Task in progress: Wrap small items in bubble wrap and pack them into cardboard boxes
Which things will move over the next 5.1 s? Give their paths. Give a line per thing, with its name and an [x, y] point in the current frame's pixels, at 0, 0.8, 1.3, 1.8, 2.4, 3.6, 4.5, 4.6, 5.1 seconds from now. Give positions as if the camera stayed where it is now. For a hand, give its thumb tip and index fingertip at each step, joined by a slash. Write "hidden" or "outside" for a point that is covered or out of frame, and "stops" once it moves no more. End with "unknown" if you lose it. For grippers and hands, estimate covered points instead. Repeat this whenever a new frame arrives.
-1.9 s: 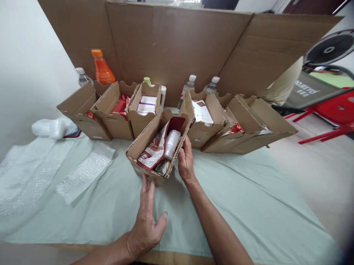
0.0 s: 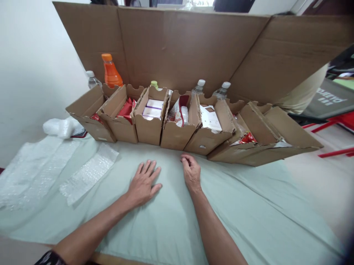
cardboard box with white-purple cartons: [151, 115] [144, 114] [129, 152] [172, 169] [165, 146] [164, 150] stops
small bubble wrap sheet: [89, 174] [89, 174] [89, 174] [89, 174] [89, 174] [109, 169] [156, 200] [154, 201] [154, 203]
left hand: [159, 184]/[161, 169] [145, 172]/[147, 163] [116, 152]/[123, 149] [141, 171]/[142, 159] [135, 161]/[138, 154] [110, 177]/[114, 176] [160, 201]/[160, 199] [160, 200]/[159, 198] [157, 200]/[157, 199]
right hand: [184, 157]/[181, 156] [150, 122]/[150, 121] [154, 175]/[153, 179] [198, 217]/[205, 196] [180, 169]/[185, 166] [182, 174]/[181, 164] [161, 202]/[159, 195] [160, 200]/[161, 200] [161, 196]/[159, 193]

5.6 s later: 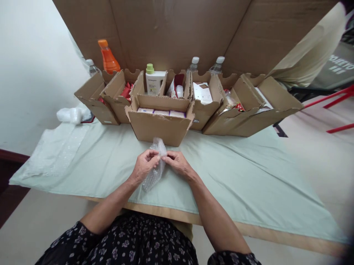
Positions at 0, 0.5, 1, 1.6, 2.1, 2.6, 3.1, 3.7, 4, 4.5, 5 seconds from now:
small bubble wrap sheet: [155, 165] [156, 164] [157, 165] [160, 171] [157, 161] [161, 161] [167, 167] [159, 173] [153, 170] [158, 170] [159, 169]
left hand: [160, 157]/[159, 155] [161, 156]/[158, 160] [160, 156]/[158, 160] [162, 158]/[163, 162] [148, 155]/[151, 153] [150, 150]/[148, 147] [154, 157]/[152, 157] [148, 185]/[148, 186] [130, 189]/[134, 193] [161, 170]/[158, 153] [161, 173]/[160, 156]
right hand: [161, 157]/[161, 162] [159, 160]/[159, 156] [161, 157]/[162, 149] [161, 156]/[160, 153] [169, 154]/[166, 158] [165, 154]/[167, 157] [166, 161]/[171, 162] [161, 146]/[157, 151] [167, 148]/[163, 144] [158, 166]/[159, 153] [165, 174]/[166, 159]

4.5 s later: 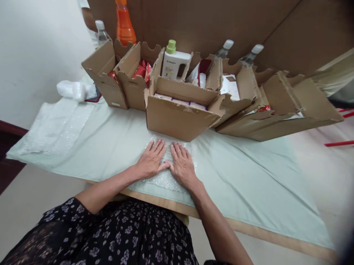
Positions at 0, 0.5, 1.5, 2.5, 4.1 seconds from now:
small bubble wrap sheet: [167, 163] [169, 163] [167, 164] [166, 170] [158, 175]
left hand: [169, 164]/[167, 146] [170, 167]/[170, 150] [152, 183]/[152, 161] [141, 161]/[143, 163] unknown
right hand: [166, 159]/[168, 146] [173, 169]/[175, 154] [186, 193]/[181, 183] [186, 185]/[189, 172] [180, 180]/[182, 171]

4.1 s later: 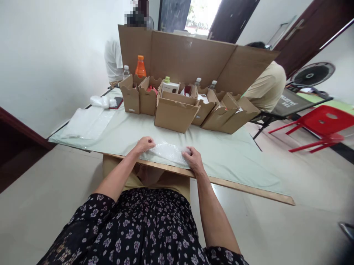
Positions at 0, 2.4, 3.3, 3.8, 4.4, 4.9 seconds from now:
cardboard box with white-purple cartons: [176, 111] [176, 111] [167, 118] [177, 119] [163, 116] [162, 111]
small bubble wrap sheet: [168, 152] [183, 100] [168, 112] [177, 115] [162, 113] [162, 110]
right hand: [183, 153]/[184, 149] [204, 106]/[207, 104] unknown

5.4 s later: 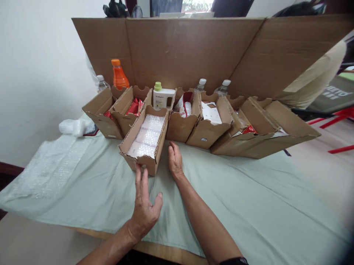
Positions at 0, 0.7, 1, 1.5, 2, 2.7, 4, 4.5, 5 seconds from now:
cardboard box with white-purple cartons: [146, 140] [145, 138] [146, 136] [160, 114] [157, 106] stops
cardboard box with red snack bags: [131, 108] [131, 108] [131, 108] [131, 108] [131, 108] [126, 112] [164, 169] [170, 147] [169, 144]
small bubble wrap sheet: [147, 136] [147, 136] [148, 133] [161, 108] [160, 104] stops
left hand: [156, 192]/[146, 170] [156, 192]/[146, 170] [157, 188]/[148, 166] [166, 155]/[162, 138] [168, 163]/[169, 153] [129, 165]/[132, 160] [135, 183]/[132, 168] unknown
right hand: [170, 146]/[167, 141] [182, 121]/[181, 119] [183, 125]/[181, 122] [177, 150]/[174, 144] [176, 151]/[173, 150] [135, 124]/[134, 112] [182, 197]/[185, 189] [186, 171]/[186, 163] [185, 171]/[185, 167]

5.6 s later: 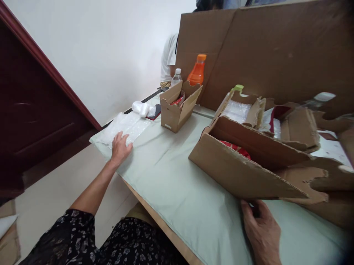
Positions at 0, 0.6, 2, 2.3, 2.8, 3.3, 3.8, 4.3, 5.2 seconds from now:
large bubble wrap sheet: [126, 131] [125, 133] [179, 176] [174, 177] [195, 205] [202, 230] [239, 248] [205, 218] [184, 225]
left hand: [132, 144]/[131, 136] [119, 131]/[122, 133] [178, 176]/[180, 162] [172, 163]/[166, 149] [189, 184]/[186, 180] [194, 197]/[204, 184] [185, 184]/[182, 185] [159, 176]/[166, 180] [146, 177]/[153, 179]
right hand: [243, 200]/[244, 200] [242, 199]/[244, 200] [214, 209]/[208, 198] [219, 206]/[212, 197] [210, 208]/[205, 198] [219, 224]/[208, 219] [279, 252]/[265, 247] outside [224, 243]/[222, 236]

